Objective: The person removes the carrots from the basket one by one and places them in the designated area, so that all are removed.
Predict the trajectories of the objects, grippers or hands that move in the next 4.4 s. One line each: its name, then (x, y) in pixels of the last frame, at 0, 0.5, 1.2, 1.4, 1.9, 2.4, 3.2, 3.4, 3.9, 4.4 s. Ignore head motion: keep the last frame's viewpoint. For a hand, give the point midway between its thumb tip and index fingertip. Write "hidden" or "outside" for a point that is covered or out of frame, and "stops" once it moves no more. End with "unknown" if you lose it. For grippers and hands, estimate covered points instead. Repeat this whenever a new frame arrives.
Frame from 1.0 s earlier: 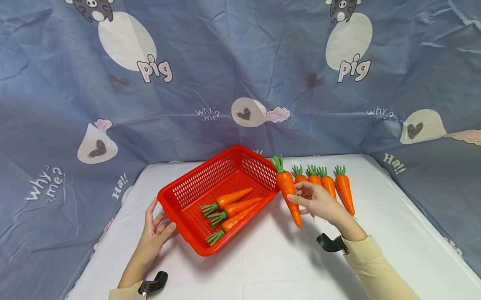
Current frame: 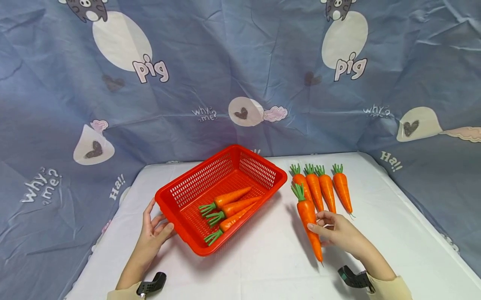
orange carrot with green top: (309, 223) (314, 236) (315, 245) (314, 245) (313, 241) (312, 242) (308, 242) (307, 242) (302, 245) (302, 245)
right hand: (306, 224) (310, 238) (309, 245) (308, 244) (307, 242) (307, 243) (303, 244) (305, 244) (310, 233) (302, 211)

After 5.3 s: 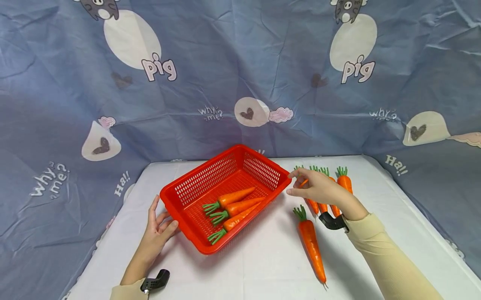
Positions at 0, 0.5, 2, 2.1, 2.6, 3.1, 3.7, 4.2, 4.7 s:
right hand: (283, 186) (270, 182) (235, 178) (233, 179) (226, 186) (225, 194) (223, 196) (220, 195) (220, 193)

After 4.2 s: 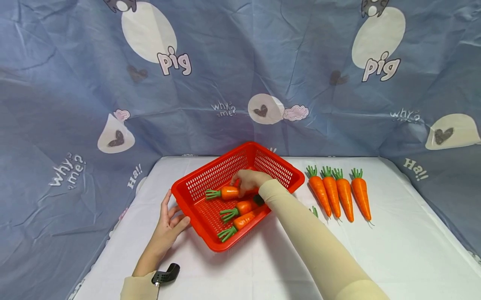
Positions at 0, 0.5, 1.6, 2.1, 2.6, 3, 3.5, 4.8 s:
orange carrot with green top: (235, 193) (236, 191) (239, 174) (243, 164) (256, 164) (262, 164) (272, 166) (302, 180)
right hand: (230, 192) (231, 191) (232, 174) (238, 165) (250, 163) (256, 163) (266, 164) (295, 177)

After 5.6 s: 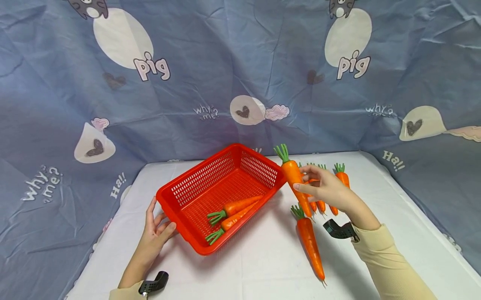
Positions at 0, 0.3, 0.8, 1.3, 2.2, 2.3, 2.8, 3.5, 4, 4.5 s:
orange carrot with green top: (297, 183) (301, 183) (309, 190) (319, 201) (331, 228) (332, 230) (336, 245) (335, 253) (331, 249) (328, 246)
right hand: (290, 179) (294, 180) (304, 186) (313, 198) (326, 223) (327, 225) (332, 239) (330, 246) (326, 242) (322, 239)

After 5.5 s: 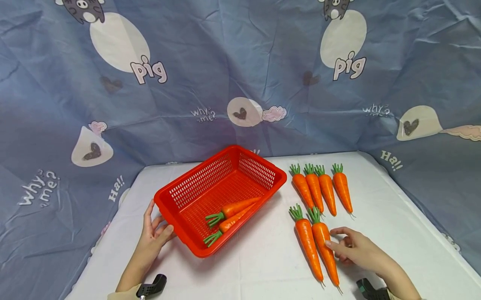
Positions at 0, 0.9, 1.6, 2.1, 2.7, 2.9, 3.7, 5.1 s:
right hand: (323, 238) (323, 211) (305, 200) (290, 193) (269, 187) (263, 184) (249, 181) (228, 196)

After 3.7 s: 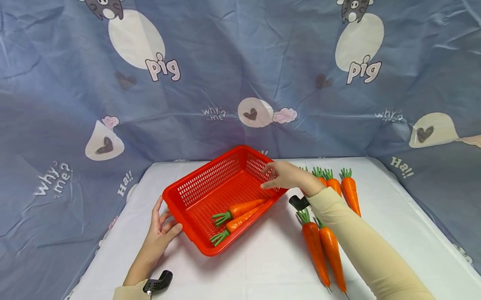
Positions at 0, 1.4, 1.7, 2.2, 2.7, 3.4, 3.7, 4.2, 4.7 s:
orange carrot with green top: (242, 208) (242, 208) (242, 208) (241, 207) (241, 206) (240, 207) (239, 204) (236, 199) (234, 195)
right hand: (257, 181) (236, 196) (235, 201) (237, 204) (235, 202) (237, 206) (235, 204) (232, 200) (230, 195)

